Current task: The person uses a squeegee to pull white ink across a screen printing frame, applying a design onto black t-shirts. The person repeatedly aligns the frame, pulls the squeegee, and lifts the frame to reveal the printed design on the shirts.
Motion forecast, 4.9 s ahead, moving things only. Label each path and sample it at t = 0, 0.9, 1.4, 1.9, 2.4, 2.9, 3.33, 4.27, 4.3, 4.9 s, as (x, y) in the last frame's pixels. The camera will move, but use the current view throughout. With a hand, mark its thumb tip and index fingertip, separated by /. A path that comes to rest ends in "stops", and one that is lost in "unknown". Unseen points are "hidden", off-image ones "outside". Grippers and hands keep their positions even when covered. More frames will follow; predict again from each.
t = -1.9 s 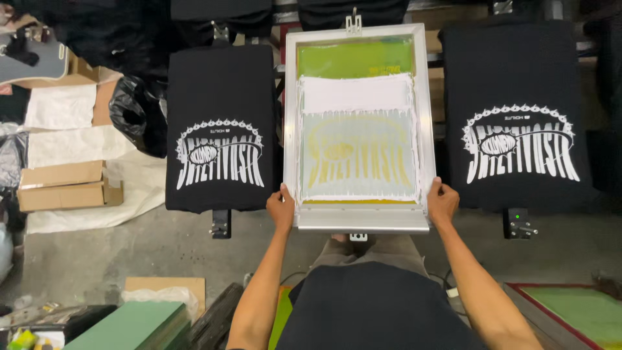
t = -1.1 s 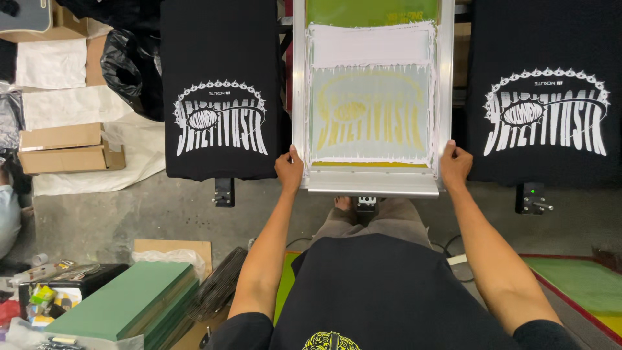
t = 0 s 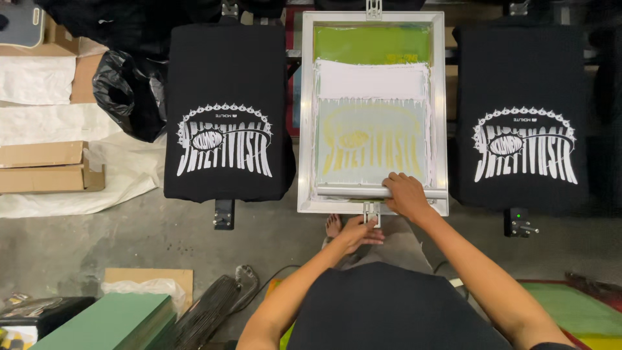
aluminum-handled squeegee: (382, 192) (380, 86) (381, 132) (381, 176) (376, 96) (376, 202) (377, 196) (376, 195) stops
left hand: (377, 217)/(376, 221) (373, 217)/(375, 224) (372, 216)/(374, 223) (373, 219)/(373, 224) (372, 219)/(374, 226) (375, 216)/(371, 220) (368, 215)/(369, 223) (351, 219)/(351, 223) (347, 216)/(349, 222) (325, 200)/(327, 192)
right hand: (392, 202)/(385, 187) (390, 92)/(375, 83) (386, 140)/(376, 129) (390, 188)/(378, 178) (387, 102)/(374, 93) (383, 217)/(374, 200) (387, 205)/(378, 196) (390, 205)/(381, 190) (392, 205)/(384, 189) (414, 203)/(413, 193)

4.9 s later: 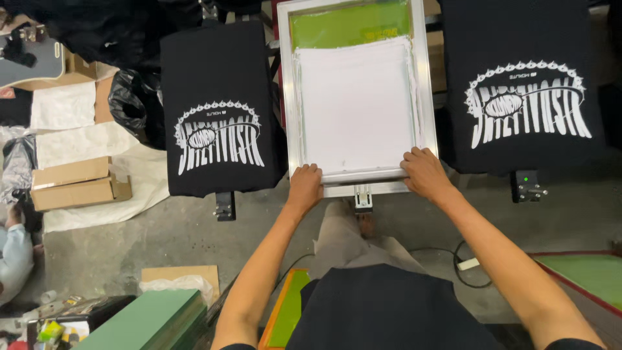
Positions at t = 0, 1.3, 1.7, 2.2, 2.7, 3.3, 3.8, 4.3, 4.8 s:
aluminum-handled squeegee: (363, 175) (363, 170) (363, 179) (364, 187) (359, 99) (364, 171) (361, 125) (357, 106) (360, 157)
left hand: (318, 186)/(319, 178) (321, 184)/(322, 175) (322, 191)/(327, 179) (331, 204)/(333, 178) (324, 116)/(327, 94) (329, 183)/(334, 162) (324, 139)/(327, 122) (325, 119)/(328, 99) (328, 165)/(333, 145)
right hand: (408, 180)/(406, 170) (404, 175)/(394, 169) (406, 189)/(391, 174) (402, 204)/(391, 178) (394, 105)/(386, 86) (400, 186)/(388, 160) (399, 135)/(388, 117) (395, 113)/(384, 91) (396, 168)/(385, 145)

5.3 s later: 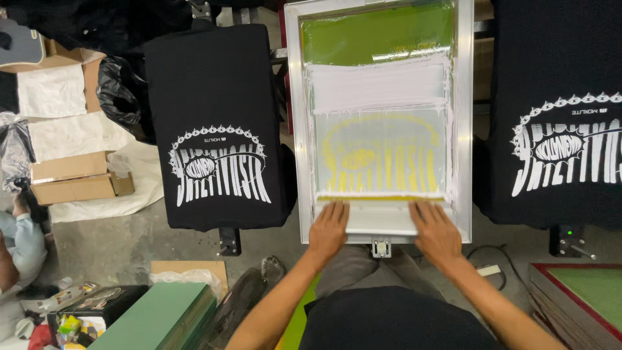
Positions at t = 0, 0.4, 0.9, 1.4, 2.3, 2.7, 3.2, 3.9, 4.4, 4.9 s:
aluminum-handled squeegee: (381, 217) (381, 146) (381, 211) (381, 198) (382, 220) (385, 129) (382, 193) (387, 157) (384, 240) (389, 241)
left hand: (340, 227)/(347, 206) (338, 154)/(348, 134) (343, 221)/(349, 199) (338, 211)/(346, 193) (344, 222)/(351, 205) (337, 144)/(343, 129) (342, 200)/(349, 180) (336, 169)/(336, 156) (337, 253)/(346, 237) (348, 266)/(347, 246)
right hand: (420, 234)/(410, 206) (423, 157)/(413, 131) (418, 222)/(409, 199) (428, 213)/(414, 192) (421, 238)/(413, 208) (434, 141)/(418, 126) (421, 207)/(411, 180) (440, 170)/(426, 148) (435, 255)/(421, 237) (435, 262)/(435, 246)

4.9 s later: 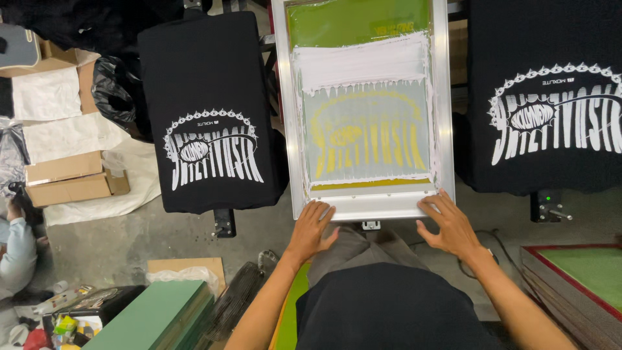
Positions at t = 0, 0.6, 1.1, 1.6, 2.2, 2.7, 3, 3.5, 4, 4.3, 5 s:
aluminum screen printing frame with green mesh: (365, 99) (365, 96) (366, 97) (422, 102) (534, 175) (348, 125) (247, 126) (222, 120) (223, 113) stops
aluminum-handled squeegee: (374, 204) (224, 209) stops
left hand: (337, 229)/(335, 209) (287, 181)/(296, 189) (286, 180)/(294, 188) (317, 205)/(323, 216) (384, 243)/(387, 247) (234, 223)/(244, 236) (146, 220)/(158, 221) (127, 201)/(138, 206) (128, 191)/(137, 196) (128, 187)/(138, 193) (134, 188)/(144, 193)
right hand: (417, 221)/(417, 206) (454, 164)/(449, 175) (455, 161)/(450, 175) (523, 196)/(519, 223) (613, 312)/(585, 327) (424, 221)/(423, 248) (321, 197)/(319, 204) (286, 182)/(287, 190) (287, 177)/(288, 184) (287, 171)/(287, 180) (288, 170)/(287, 180)

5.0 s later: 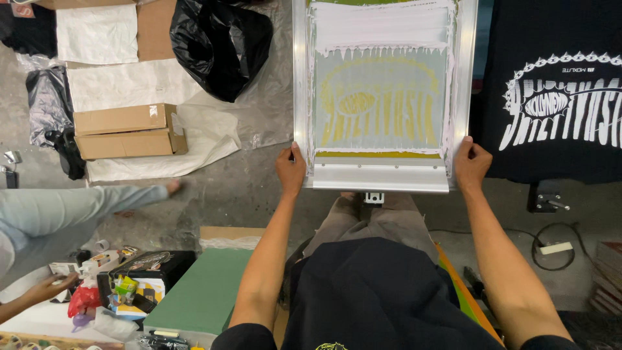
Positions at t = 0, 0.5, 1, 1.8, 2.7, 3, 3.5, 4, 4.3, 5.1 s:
aluminum-handled squeegee: (380, 176) (380, 176) (380, 174) (389, 162) (392, 31) (393, 34) (388, 71) (385, 146) (391, 165) (388, 40)
left hand: (294, 146)/(300, 152) (337, 207)/(338, 203) (384, 193)/(384, 197) (384, 190)/(386, 194) (381, 197)/(385, 202) (382, 198)/(385, 204) (382, 197)/(385, 200) (382, 195)/(384, 197) (384, 194)/(386, 197) (382, 197)/(386, 203)
right hand: (468, 141)/(458, 152) (463, 148)/(467, 143) (404, 195)/(390, 175) (398, 180)/(386, 163) (411, 24)/(399, 21) (411, 31)/(402, 26) (408, 77)/(402, 74) (399, 158)/(399, 147) (400, 174)/(393, 162) (398, 42)/(387, 36)

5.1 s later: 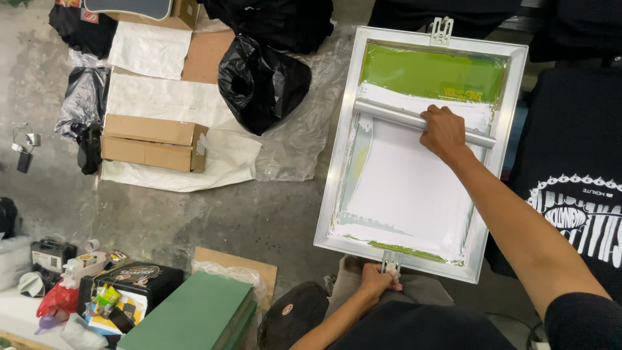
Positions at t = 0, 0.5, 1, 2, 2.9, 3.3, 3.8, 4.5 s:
aluminum screen printing frame with green mesh: (423, 150) (421, 144) (416, 147) (415, 150) (417, 161) (419, 164) (418, 160) (416, 146)
aluminum-handled squeegee: (424, 123) (407, 211) (415, 201) (407, 224) (398, 248) (401, 251) (401, 248) (403, 239)
left hand: (396, 270)/(399, 278) (395, 268)/(396, 270) (394, 269)/(396, 272) (396, 266)/(397, 271) (394, 262)/(391, 263) (395, 265)/(393, 265) (395, 263)/(386, 259) (388, 257)/(385, 253)
right hand: (437, 134)/(428, 127) (414, 226)/(406, 209) (424, 212)/(415, 204) (420, 238)/(410, 219) (419, 256)/(412, 251) (421, 261)/(414, 258) (419, 257)/(413, 256) (415, 250)/(409, 241)

